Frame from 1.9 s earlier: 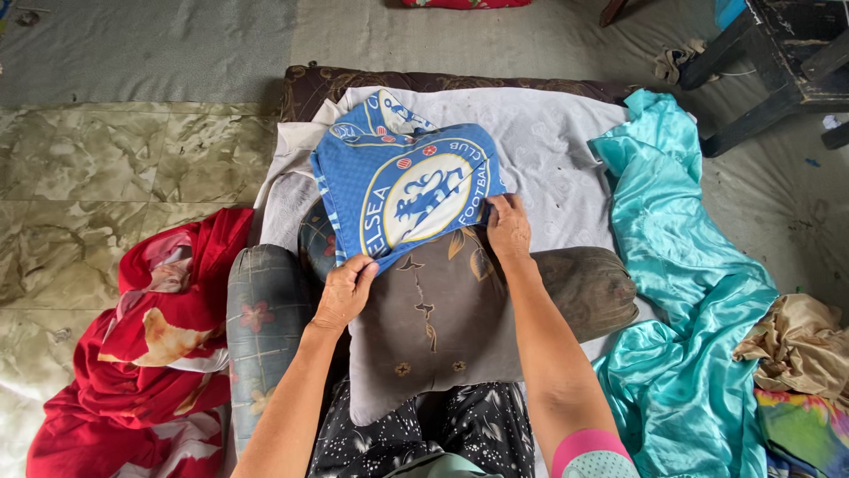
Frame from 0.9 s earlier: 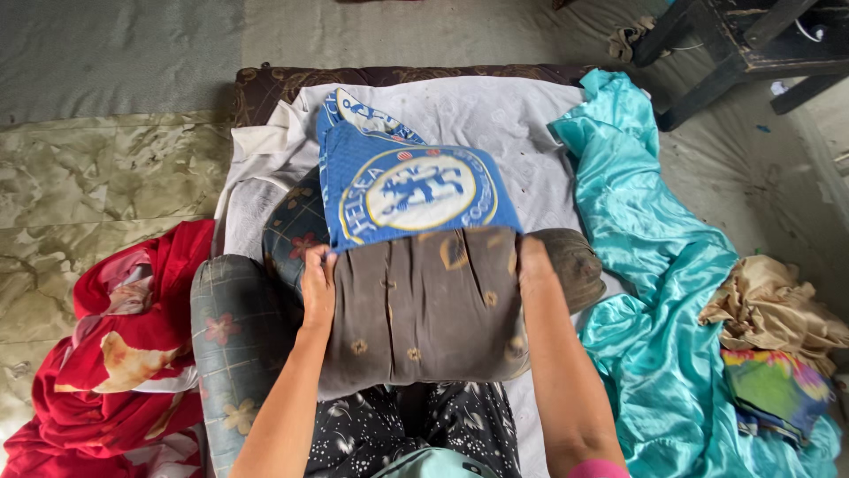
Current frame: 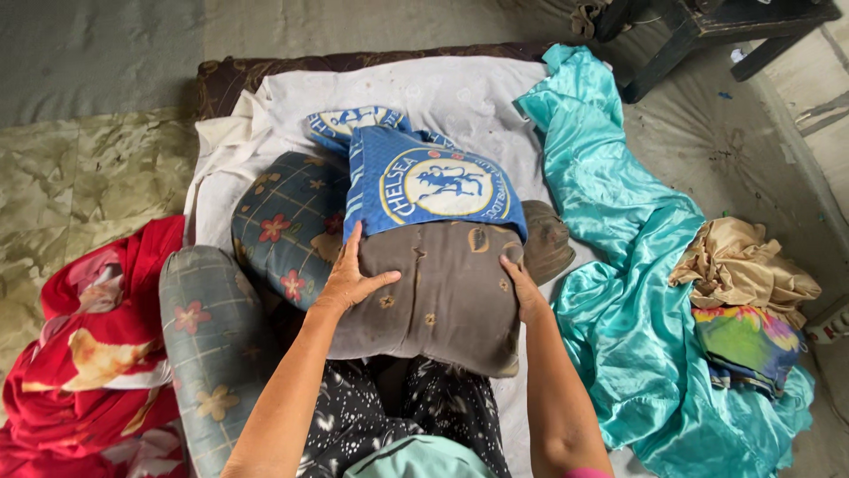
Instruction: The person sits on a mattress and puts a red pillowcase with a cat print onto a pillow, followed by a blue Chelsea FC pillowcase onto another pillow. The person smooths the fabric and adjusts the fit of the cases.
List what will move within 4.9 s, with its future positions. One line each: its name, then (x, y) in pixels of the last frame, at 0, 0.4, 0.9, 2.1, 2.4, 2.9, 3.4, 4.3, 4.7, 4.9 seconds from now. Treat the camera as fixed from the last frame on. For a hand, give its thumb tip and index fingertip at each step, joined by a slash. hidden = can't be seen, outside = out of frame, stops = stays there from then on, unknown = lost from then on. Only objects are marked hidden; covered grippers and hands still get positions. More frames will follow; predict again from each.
brown patterned pillow: (431, 268) (443, 243) (464, 246) (463, 246) (469, 254) (449, 304) (447, 301) (450, 278) (453, 289) (455, 314)
blue Chelsea FC pillowcase: (427, 181) (439, 145) (472, 140) (485, 153) (479, 169) (455, 208) (449, 214) (457, 190) (457, 188) (447, 195)
left hand: (395, 276)/(353, 221) (387, 242)/(360, 200) (441, 223)/(424, 191) (414, 205)/(409, 199) (400, 216)/(399, 223) (396, 279)/(385, 280) (382, 295)/(367, 274) (391, 259)/(375, 251) (369, 253)/(372, 250) (350, 248)/(363, 252)
right hand: (504, 257)/(505, 255) (513, 196)/(515, 178) (496, 201)/(485, 192) (521, 221)/(526, 224) (555, 233)/(555, 232) (534, 281)/(535, 273) (550, 284)/(541, 273) (528, 252)/(528, 250) (542, 257)/(539, 255) (575, 288)/(560, 270)

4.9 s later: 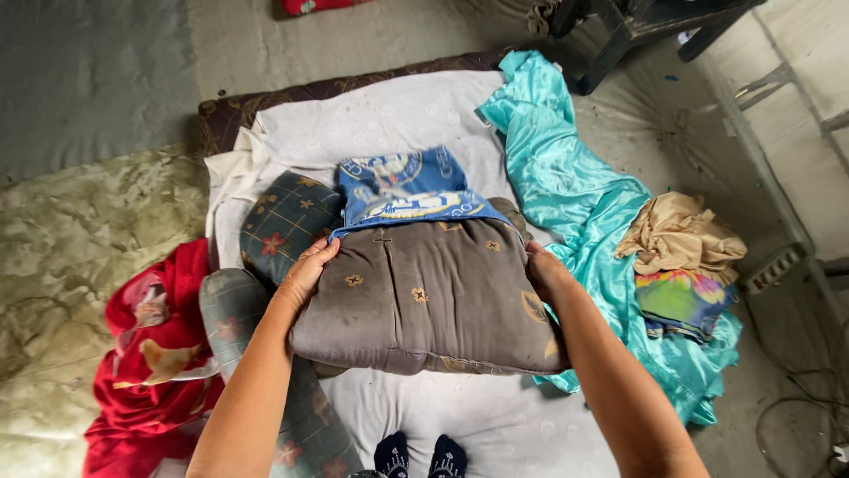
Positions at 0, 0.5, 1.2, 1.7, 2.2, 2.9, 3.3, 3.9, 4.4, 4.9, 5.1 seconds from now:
brown patterned pillow: (424, 287) (401, 405) (428, 412) outside (478, 448) (542, 472) outside (424, 413) (555, 389) (476, 439) (477, 423)
blue Chelsea FC pillowcase: (411, 194) (400, 258) (431, 269) (430, 256) (434, 261) (417, 304) (383, 312) (406, 262) outside (424, 297) (449, 286)
left hand: (337, 240)/(348, 243) (249, 286)/(260, 281) (282, 299)/(292, 280) (276, 422)/(272, 406) (356, 429)/(333, 436) (364, 261)/(379, 292) (382, 379)/(270, 438) (265, 302)/(276, 282) (454, 255)/(470, 241) outside/(204, 419) outside/(252, 442)
right hand: (522, 260)/(510, 247) (556, 294)/(549, 301) (599, 299)/(593, 305) (683, 252)/(700, 230) (542, 221)/(550, 195) (715, 332)/(638, 271) (503, 259)/(495, 230) (544, 221)/(531, 204) (621, 240)/(621, 216) (585, 242)/(578, 226) (591, 218)/(596, 200)

